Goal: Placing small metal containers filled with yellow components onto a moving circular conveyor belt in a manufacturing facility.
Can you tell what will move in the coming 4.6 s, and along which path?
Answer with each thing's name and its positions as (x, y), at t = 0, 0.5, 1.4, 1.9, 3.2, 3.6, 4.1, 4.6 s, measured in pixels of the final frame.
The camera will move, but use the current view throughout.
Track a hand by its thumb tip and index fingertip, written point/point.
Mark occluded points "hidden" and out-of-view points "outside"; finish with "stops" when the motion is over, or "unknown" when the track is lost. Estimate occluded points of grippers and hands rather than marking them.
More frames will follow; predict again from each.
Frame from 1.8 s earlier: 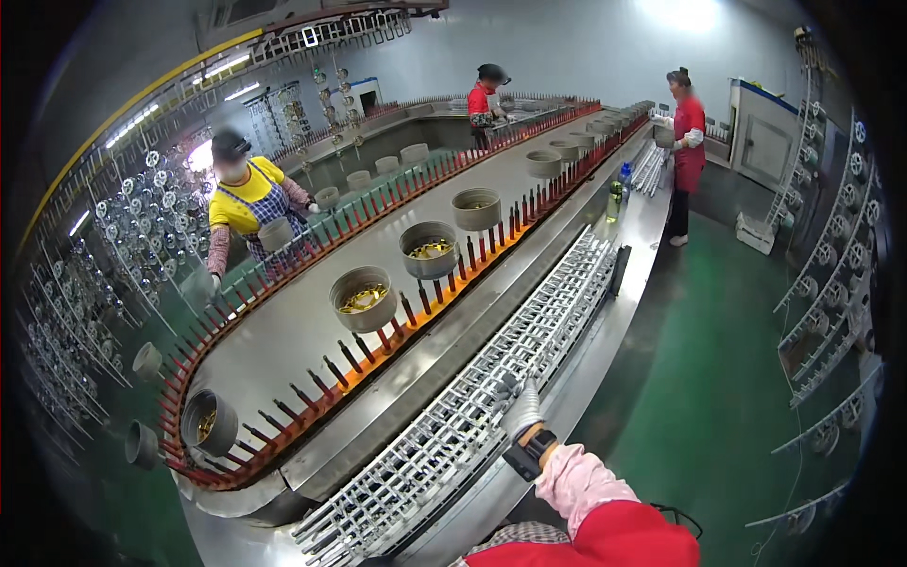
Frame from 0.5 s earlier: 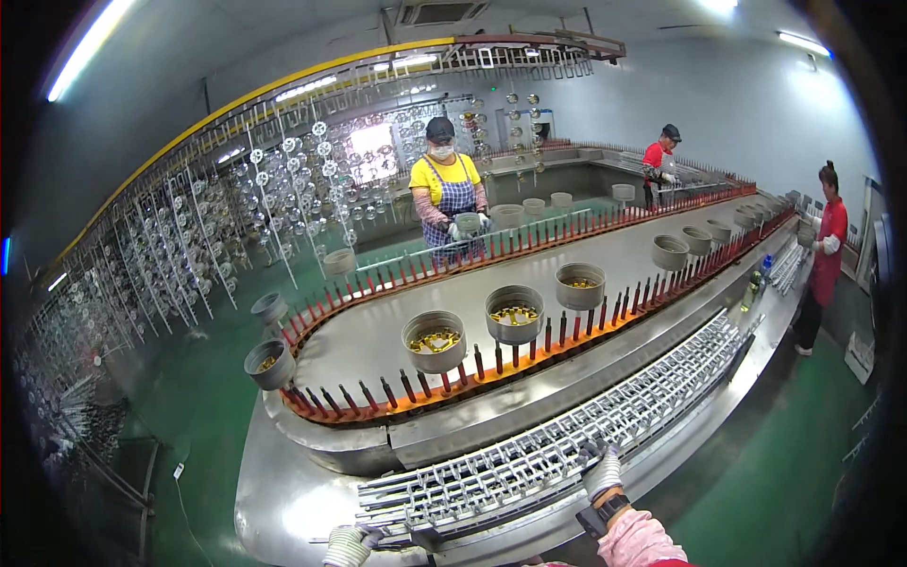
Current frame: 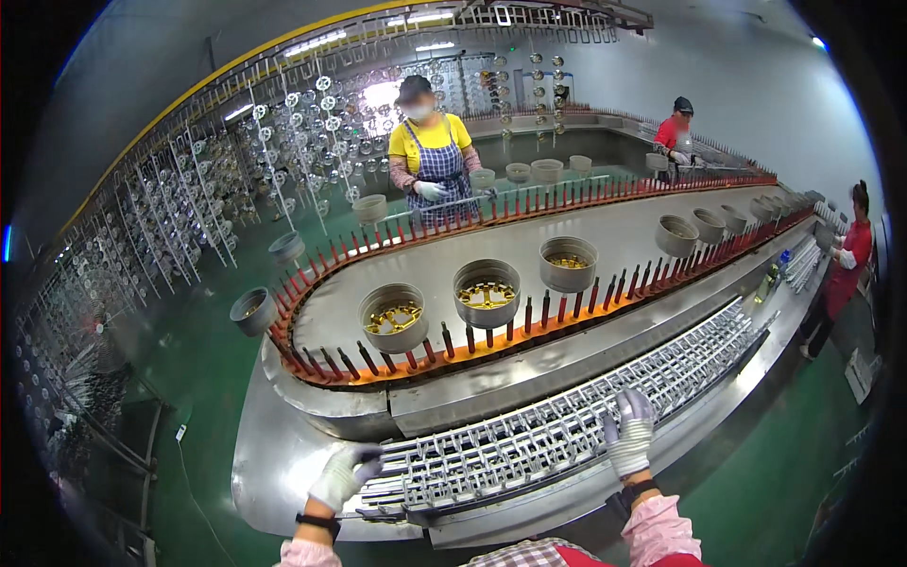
grey round container with gold parts: (488, 293) (438, 301) (276, 417) (423, 464) (454, 482) (450, 475) (456, 464) (459, 462)
grey round container with gold parts: (707, 225) (707, 225) (707, 225) (707, 225) (590, 219) (606, 368) (580, 418) (570, 431)
left hand: (379, 464)/(380, 452) (452, 339)/(441, 336) (304, 420)/(312, 412) (452, 500)/(455, 496) (468, 513)/(459, 494) (467, 504)/(461, 495) (472, 498)/(466, 487) (470, 501)/(465, 488)
right hand: (613, 419)/(623, 397) (598, 414)/(598, 406) (605, 405)/(606, 403) (602, 410)/(608, 412) (576, 265)/(573, 257) (589, 413)/(584, 419) (562, 454)/(561, 445) (556, 466)/(556, 451)

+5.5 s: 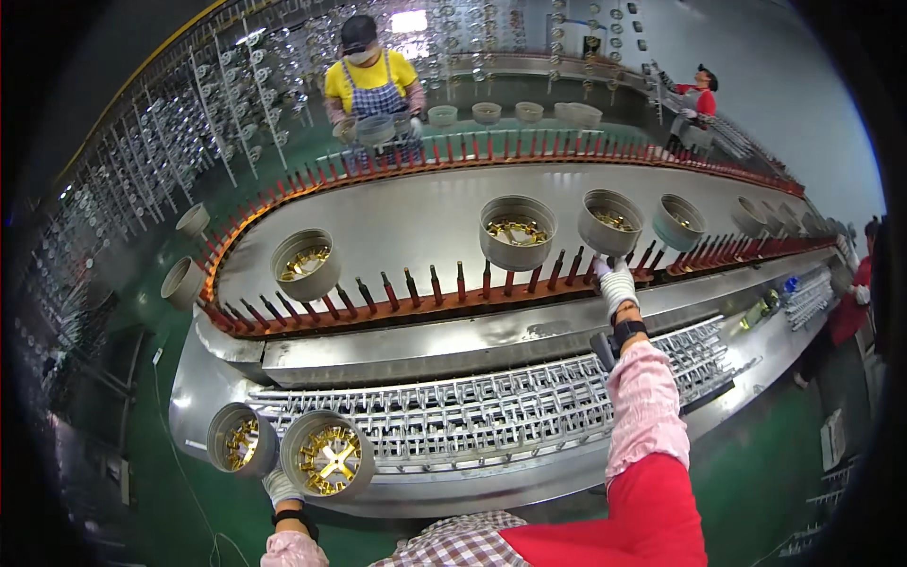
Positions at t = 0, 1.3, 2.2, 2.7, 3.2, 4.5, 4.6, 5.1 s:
grey round container with gold parts: (241, 439) (257, 422) (258, 432) stops
grey round container with gold parts: (611, 221) (464, 451) (459, 453) (455, 448) (480, 446) (491, 440) stops
grey round container with gold parts: hidden (753, 239) (753, 239) (753, 239) (686, 226) (635, 394) (640, 393) (630, 392)
left hand: (295, 465)/(289, 465) (297, 457)/(299, 459) (384, 482)/(381, 471) (449, 466)/(445, 449) (466, 470)/(462, 465) (471, 450)/(467, 438) stops
right hand: (596, 260)/(605, 255) (480, 450)/(477, 439) (458, 451)/(458, 438) (632, 338)/(624, 334) (655, 259)/(657, 249) (583, 431)/(580, 419) (589, 422)/(585, 420) (589, 419)/(585, 420)

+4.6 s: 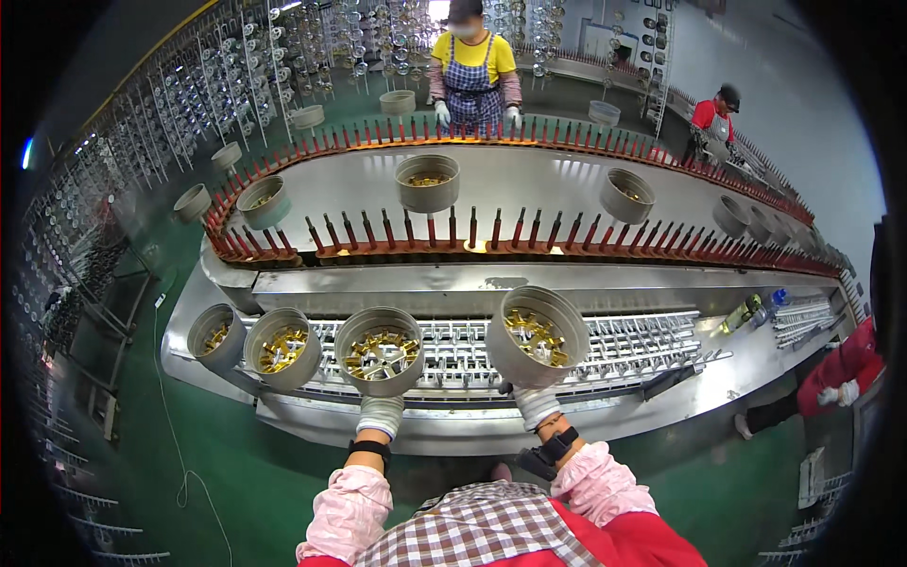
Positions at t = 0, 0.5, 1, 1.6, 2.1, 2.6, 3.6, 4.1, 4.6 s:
grey round container with gold parts: (378, 352) (378, 353) (383, 352) (372, 353) (377, 353) (383, 355) (360, 375) (364, 363) (372, 360)
grey round container with gold parts: (537, 336) (538, 341) (541, 338) (489, 348) (554, 335) (501, 358) (491, 369) stops
grey round container with gold parts: (760, 224) (760, 224) (760, 224) (760, 224) (760, 224) (760, 224) (641, 180) (671, 310) (645, 343)
left hand: (394, 384)/(393, 373) (393, 384)/(393, 375) (398, 385)/(398, 374) (387, 388)/(388, 374) (395, 384)/(392, 370) (396, 391)/(397, 379) (404, 394)/(393, 392) (396, 397)/(395, 384) (400, 405)/(402, 387)
right hand: (508, 376)/(506, 375) (513, 375)/(512, 378) (515, 378)/(515, 376) (485, 384)/(484, 389) (525, 374)/(522, 373) (488, 389)/(483, 379) (614, 221)/(613, 217) (629, 360)/(627, 352) (601, 382)/(601, 372)

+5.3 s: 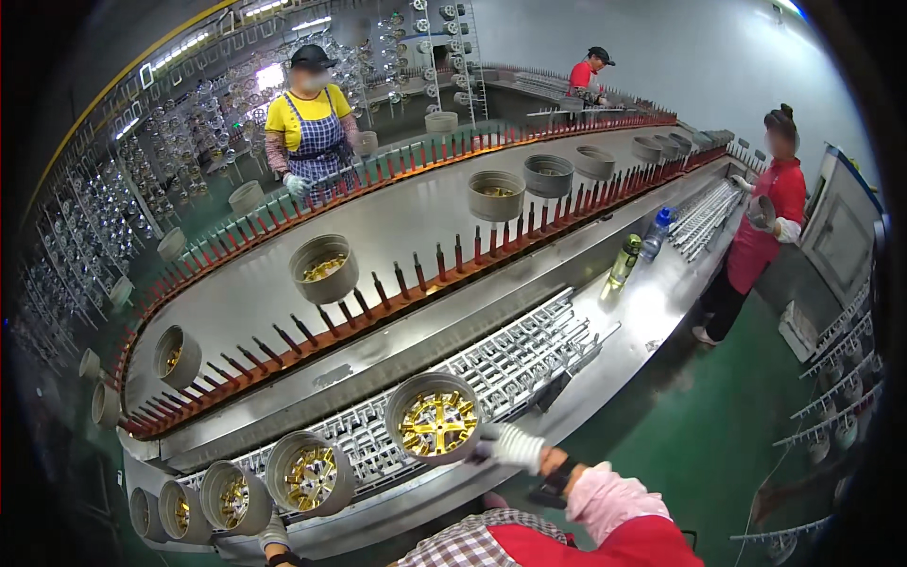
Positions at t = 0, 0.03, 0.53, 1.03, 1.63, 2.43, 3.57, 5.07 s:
grey round container with gold parts: (146, 513) (146, 513) (146, 513) (146, 513) (146, 513) (243, 496) (156, 542) hidden
grey round container with gold parts: (183, 512) (183, 512) (183, 512) (183, 512) (183, 512) (233, 529) (235, 442) hidden
grey round container with gold parts: (234, 498) (235, 498) (240, 518) (252, 529) (250, 518) (370, 454) (468, 411) hidden
grey round container with gold parts: (309, 475) (309, 475) (309, 475) (309, 475) (309, 475) (425, 433) (541, 360) hidden
grey round container with gold parts: (434, 418) (434, 418) (434, 418) (434, 418) (434, 418) (562, 326) hidden hidden
dark grey round container with gold parts: (548, 174) (548, 174) (548, 174) (533, 161) (629, 247) (612, 281) hidden outside
long metal rack rod with pegs: (305, 507) (305, 507) (305, 507) (305, 507) (305, 507) (434, 474) (429, 461) hidden
left hand: (274, 508)/(265, 505) (275, 506)/(267, 505) (284, 524)/(276, 524) (297, 542)/(290, 542) (313, 546)/(308, 542) (402, 496)/(391, 505) (499, 506)/(483, 459) unknown
right hand: (471, 445)/(460, 437) (482, 437)/(470, 431) (536, 240)/(541, 228) (509, 210)/(513, 205) (597, 322)/(589, 334) (605, 346)/(604, 347) (567, 381)/(559, 388) outside

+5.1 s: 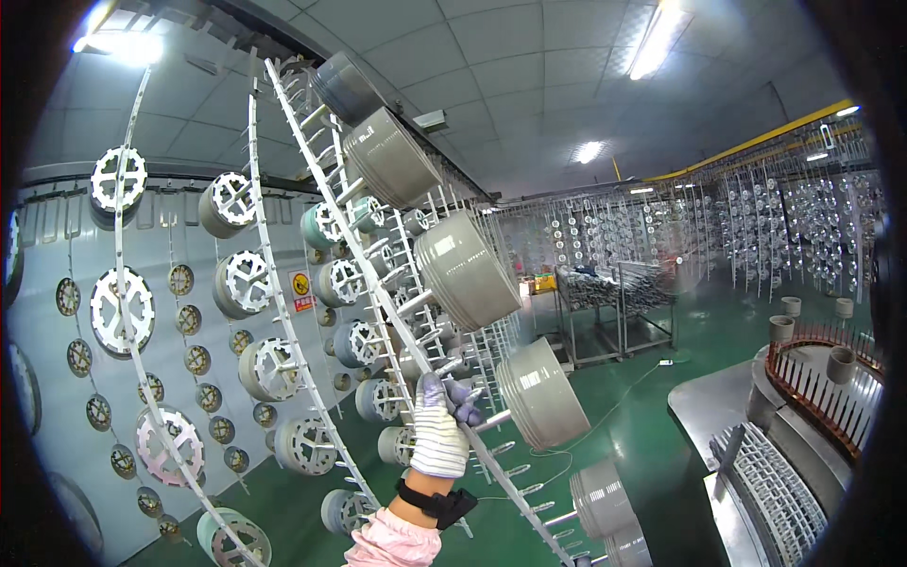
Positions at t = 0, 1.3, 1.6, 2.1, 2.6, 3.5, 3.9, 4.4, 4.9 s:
grey round container with gold parts: (347, 88) (269, 188) hidden hidden hidden hidden hidden hidden hidden
grey round container with gold parts: (391, 159) (281, 278) (305, 370) hidden hidden hidden hidden hidden hidden
grey round container with gold parts: (466, 269) (329, 381) (379, 456) hidden hidden hidden hidden hidden hidden
grey round container with gold parts: (541, 393) (361, 463) (414, 533) hidden hidden hidden hidden hidden hidden
grey round container with gold parts: (602, 496) (441, 530) outside hidden hidden hidden hidden hidden hidden
dark grey round container with gold parts: (628, 547) outside hidden hidden hidden hidden hidden hidden hidden
long metal rack rod with pegs: (432, 376) (302, 468) (313, 457) hidden hidden hidden hidden hidden hidden
long metal rack rod with pegs: hidden hidden hidden hidden hidden (772, 495) (790, 489) (766, 502) (762, 505)
left hand: (429, 376)/(450, 388) (344, 445)/(340, 445) (357, 446)/(336, 432) (571, 401)/(559, 392) (717, 387)/(718, 385) (748, 393)/(751, 393) (716, 393)/(719, 392) (697, 404)/(700, 406) (710, 410)/(710, 408)
right hand: (588, 556)/outside outside outside (688, 542)/(682, 543) (741, 494)/(732, 501) (773, 470)/(770, 474) (818, 495)/(819, 478) (783, 511)/(786, 496) (791, 492)/(791, 480)

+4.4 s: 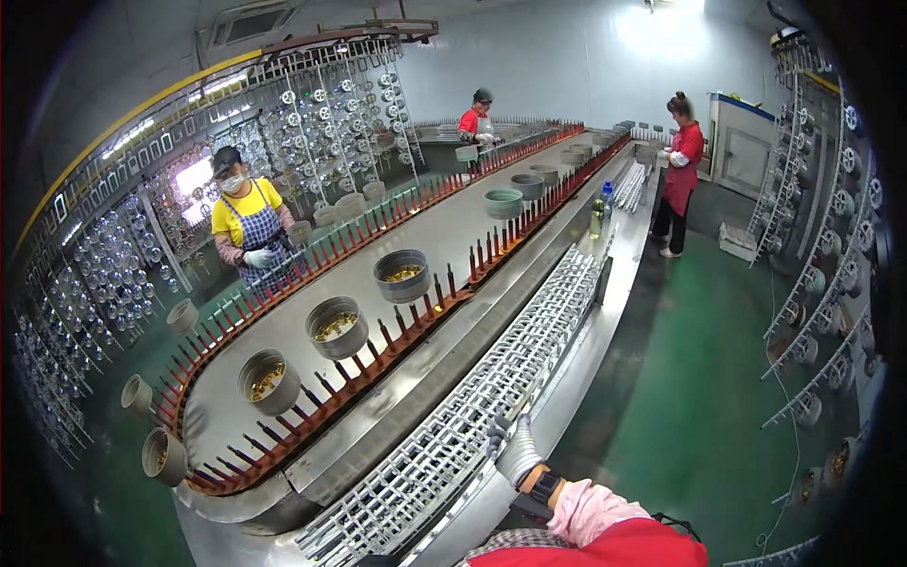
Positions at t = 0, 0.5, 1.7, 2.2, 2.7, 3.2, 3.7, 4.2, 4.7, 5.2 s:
long metal rack rod with pegs: (493, 454) (478, 464) (470, 481) stops
grey round container with gold parts: (336, 327) (336, 327) (336, 327) (162, 446) (176, 561) (348, 525) (369, 547) (372, 538) (372, 535) (372, 529)
dark grey round container with gold parts: (527, 186) (527, 186) (527, 186) (527, 186) (527, 186) (527, 186) (527, 186) (345, 308) (473, 387) (461, 442)
left hand: outside outside (270, 470)/(258, 462) (192, 460)/(198, 465) (201, 553)/(206, 544) (387, 541)/(390, 533) (402, 551)/(392, 545) (408, 558)/(391, 548) (403, 551)/(390, 540) (405, 550)/(394, 539)
right hand: (528, 413)/(499, 421) (489, 416)/(468, 423) (481, 419)/(473, 402) (461, 423)/(455, 418) (464, 412)/(461, 409) (461, 415)/(467, 414) (412, 377)/(411, 362) (353, 356)/(352, 355) (458, 431)/(457, 437) (473, 487)/(467, 488)

